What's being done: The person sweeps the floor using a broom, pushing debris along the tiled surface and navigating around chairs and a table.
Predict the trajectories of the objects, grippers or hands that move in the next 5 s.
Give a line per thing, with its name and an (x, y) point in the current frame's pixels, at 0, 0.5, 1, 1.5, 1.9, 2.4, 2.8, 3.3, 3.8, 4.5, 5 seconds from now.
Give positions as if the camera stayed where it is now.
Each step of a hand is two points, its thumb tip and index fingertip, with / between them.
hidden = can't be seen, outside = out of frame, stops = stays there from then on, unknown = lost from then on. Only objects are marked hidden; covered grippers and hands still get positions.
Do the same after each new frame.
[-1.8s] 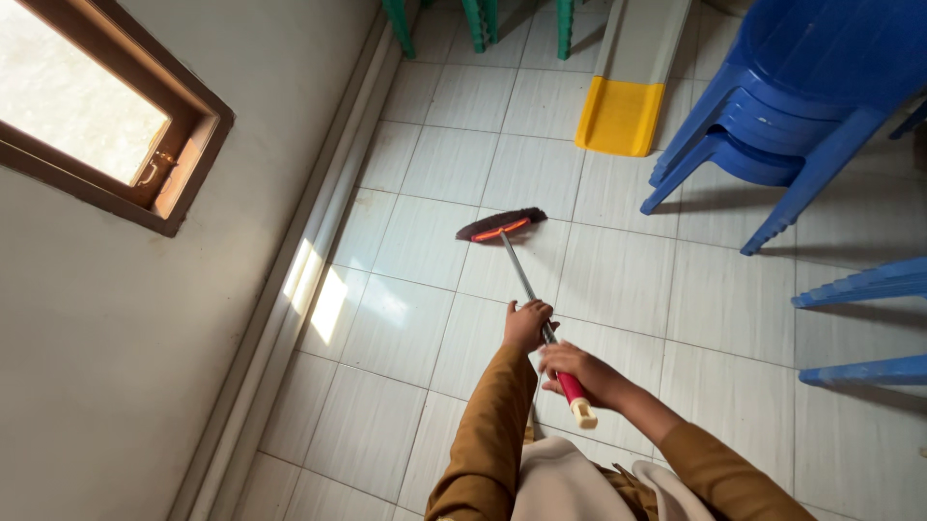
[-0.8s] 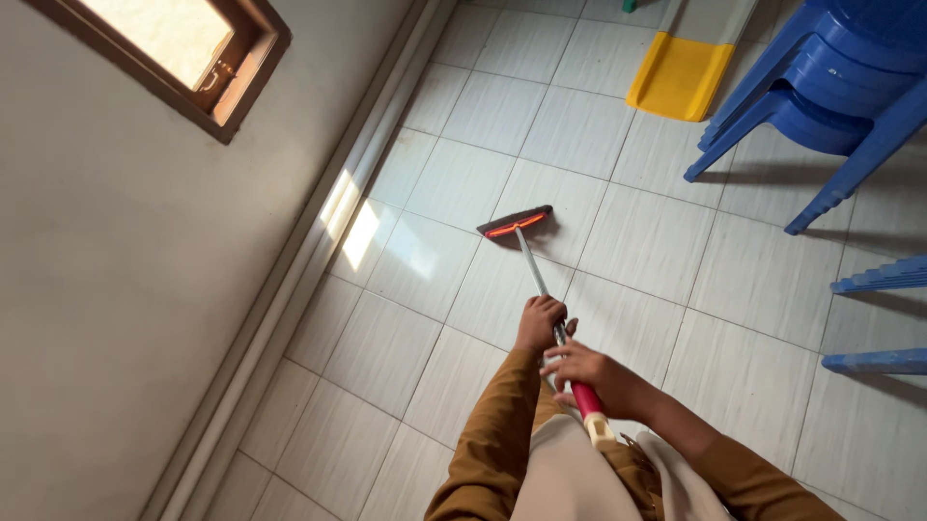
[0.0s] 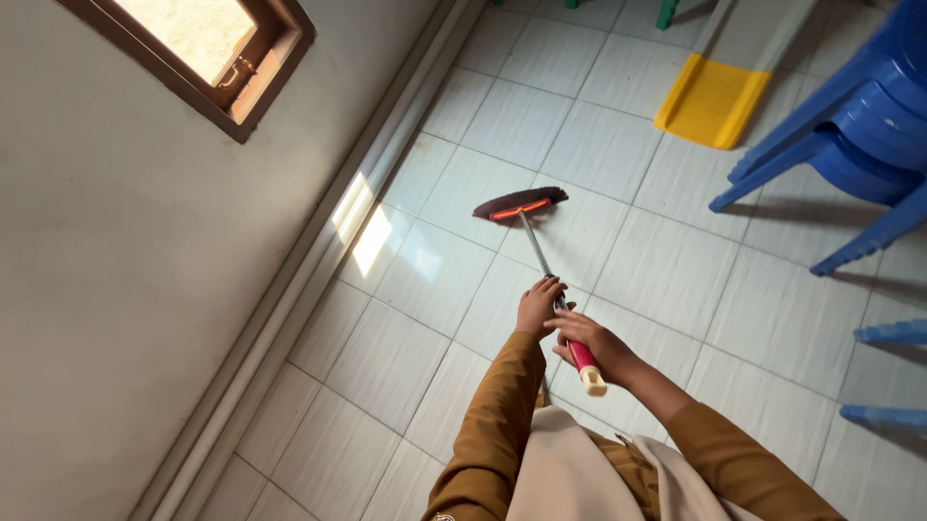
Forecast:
broom with metal shaft and red grip: (543, 263) (548, 260) (550, 242) (528, 247) (469, 270) (494, 291) (511, 299) (467, 321) (431, 298) (394, 242) (392, 232)
left hand: (571, 303)/(564, 289) (579, 305)/(572, 296) (573, 300)/(575, 285) (557, 289)/(550, 286) (513, 310)/(502, 309) (531, 318)/(526, 312) (547, 337)/(544, 333) (510, 349)/(508, 347) (478, 324)/(473, 323) (441, 279)/(432, 270) (433, 268)/(428, 261)
right hand: (556, 352)/(559, 342) (564, 358)/(579, 351) (564, 334)/(561, 317) (535, 343)/(541, 337) (499, 356)/(502, 351) (520, 378)/(528, 371) (544, 396)/(550, 389) (515, 409)/(516, 403) (464, 381)/(466, 372) (397, 310)/(400, 301) (387, 298)/(391, 291)

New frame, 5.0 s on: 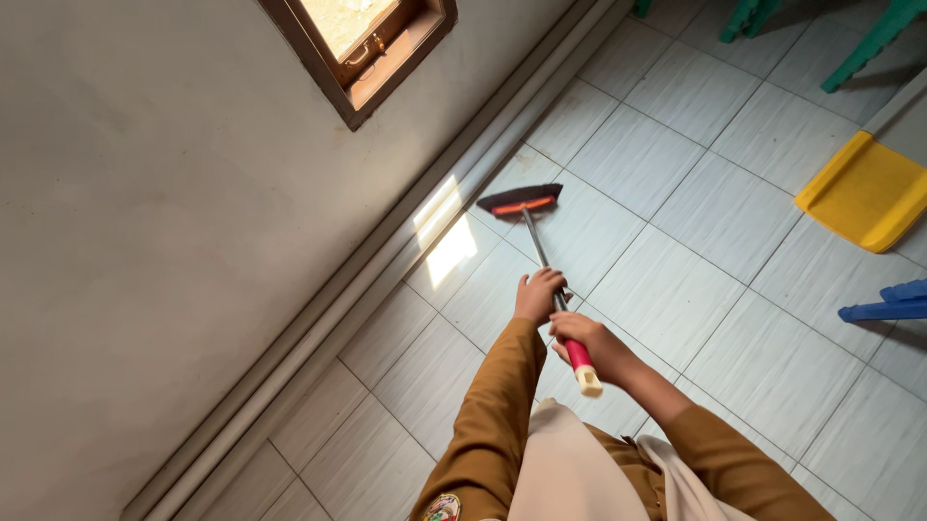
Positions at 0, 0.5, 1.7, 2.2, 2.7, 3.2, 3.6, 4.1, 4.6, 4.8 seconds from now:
broom with metal shaft and red grip: (542, 256) (541, 290) (611, 345) (568, 350) (525, 331) (506, 314) (500, 300) (501, 292) (514, 255) (532, 245)
left hand: (567, 296)/(562, 287) (578, 320)/(564, 323) (645, 371)/(635, 373) (600, 377)/(594, 376) (559, 356)/(554, 355) (548, 344)/(538, 344) (537, 328)/(529, 326) (538, 327)/(535, 320) (545, 290)/(541, 285) (555, 286)/(549, 281)
right hand: (554, 348)/(560, 340) (573, 392)/(576, 388) (667, 468)/(671, 462) (620, 473)/(621, 469) (556, 452)/(562, 443) (534, 427)/(539, 420) (519, 402)/(523, 396) (514, 389)/(523, 385) (522, 346)/(527, 339) (523, 336)/(530, 331)

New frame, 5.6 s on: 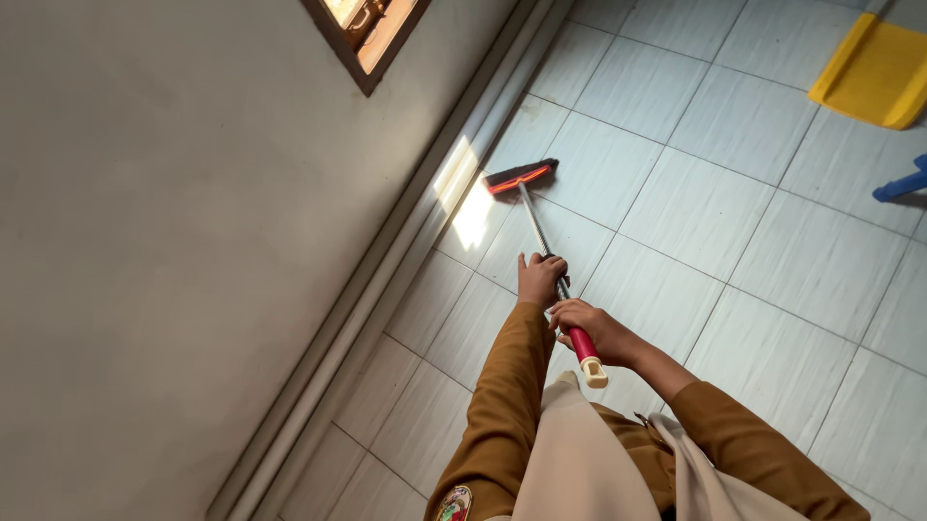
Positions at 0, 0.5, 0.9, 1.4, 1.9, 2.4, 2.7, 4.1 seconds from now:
broom with metal shaft and red grip: (542, 243) (516, 304) (575, 317) (557, 321) (502, 347) (502, 335) (520, 301) (507, 180)
left hand: (566, 278)/(561, 273) (555, 329)/(546, 326) (606, 349)/(608, 339) (589, 347)/(583, 345) (545, 363)/(538, 364) (537, 360)/(532, 356) (554, 330)/(550, 325) (537, 223)/(533, 219)
right hand: (559, 341)/(559, 333) (567, 405)/(571, 401) (612, 443)/(617, 435) (592, 443)/(599, 443) (553, 466)/(562, 462) (549, 457)/(550, 450) (563, 416)/(565, 410) (516, 266)/(515, 262)

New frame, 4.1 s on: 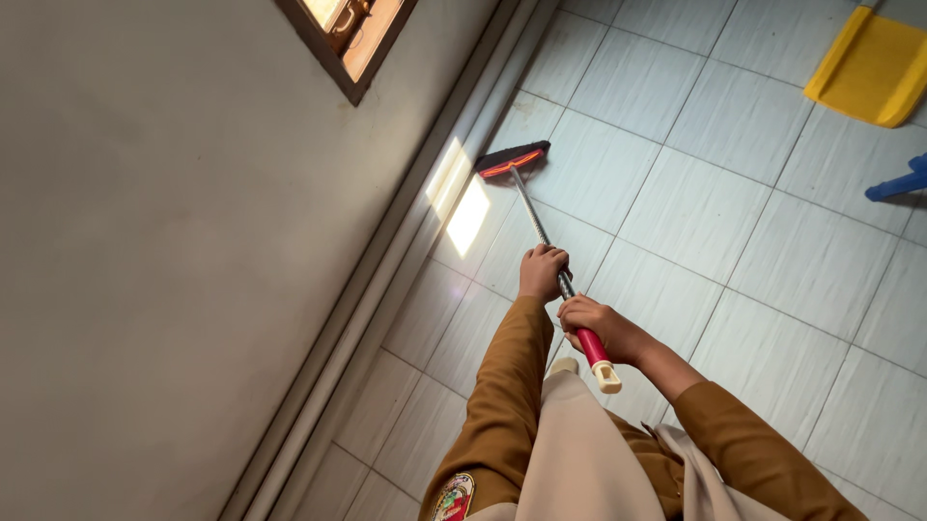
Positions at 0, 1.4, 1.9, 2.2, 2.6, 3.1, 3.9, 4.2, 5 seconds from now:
broom with metal shaft and red grip: (542, 234) (657, 465) (571, 417) (579, 366) (593, 300) (616, 274) (634, 212) (657, 181) (633, 213)
left hand: (568, 272)/(564, 267) (673, 482)/(662, 472) (602, 435)/(592, 429) (598, 394)/(593, 389) (607, 341)/(605, 324) (621, 334)/(616, 317) (611, 271)/(636, 239) (610, 268)/(637, 228) (618, 277)/(624, 263)
right hand: (569, 336)/(569, 333) outside outside (562, 505)/(576, 510) (561, 418)/(570, 417) (569, 390)/(584, 397) (578, 303)/(591, 306) (603, 268)/(615, 267) (567, 290)/(582, 300)

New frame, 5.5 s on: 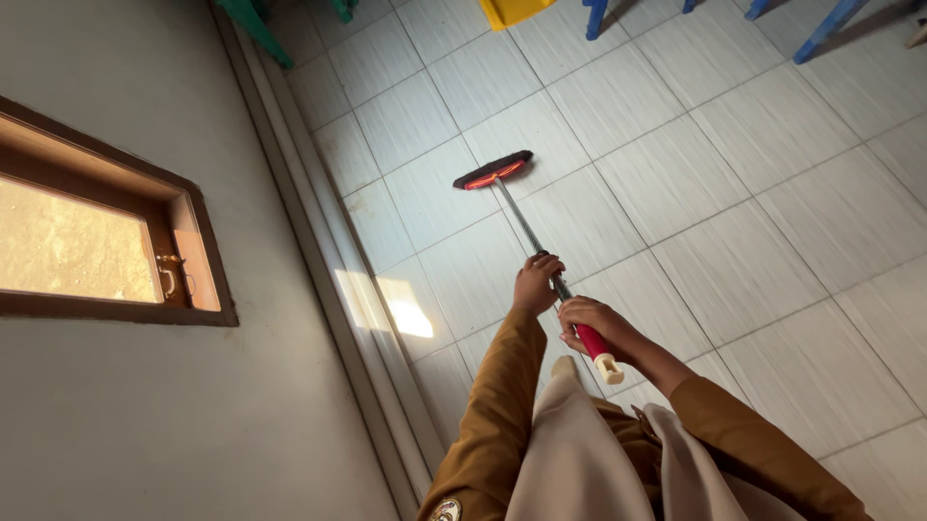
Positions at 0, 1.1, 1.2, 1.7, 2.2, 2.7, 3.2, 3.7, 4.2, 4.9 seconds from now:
broom with metal shaft and red grip: (535, 242) (644, 355) (644, 353) (610, 304) (553, 252) (539, 218) (615, 203) (548, 206) (578, 182) (658, 227)
left hand: (557, 280)/(562, 268) (669, 379)/(656, 377) (664, 372)/(656, 372) (625, 339)/(624, 332) (566, 284)/(566, 280) (558, 255)/(557, 251) (627, 245)/(626, 239) (567, 242)/(565, 238) (590, 226)/(592, 219) (655, 275)/(651, 270)
right hand: (562, 339)/(577, 335) (680, 496)/(710, 494) (679, 485)/(712, 483) (631, 426)/(646, 417) (557, 354)/(570, 347) (558, 310)/(569, 304) (623, 293)/(631, 288) (597, 289)/(603, 279) (622, 263)/(628, 256) (648, 330)/(666, 326)

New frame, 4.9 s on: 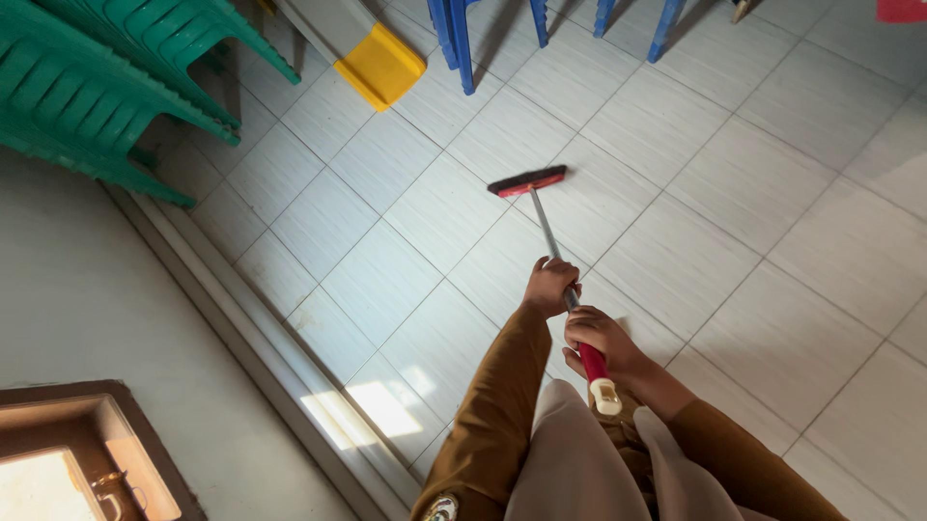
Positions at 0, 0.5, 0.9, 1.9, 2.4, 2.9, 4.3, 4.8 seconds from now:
broom with metal shaft and red grip: (553, 247) (616, 314) (639, 348) (706, 459) (642, 432) (611, 386) (577, 246) (579, 306)
left hand: (576, 287)/(571, 283) (634, 344)/(625, 326) (659, 388)/(645, 356) (715, 481)/(713, 479) (657, 454)/(648, 451) (622, 405)/(620, 397) (583, 302)/(587, 277) (595, 357)/(599, 332)
right hand: (565, 353)/(577, 344) (631, 426)/(648, 425) (674, 483)/(693, 482) outside outside outside (584, 340)/(586, 333) (597, 434)/(607, 414)

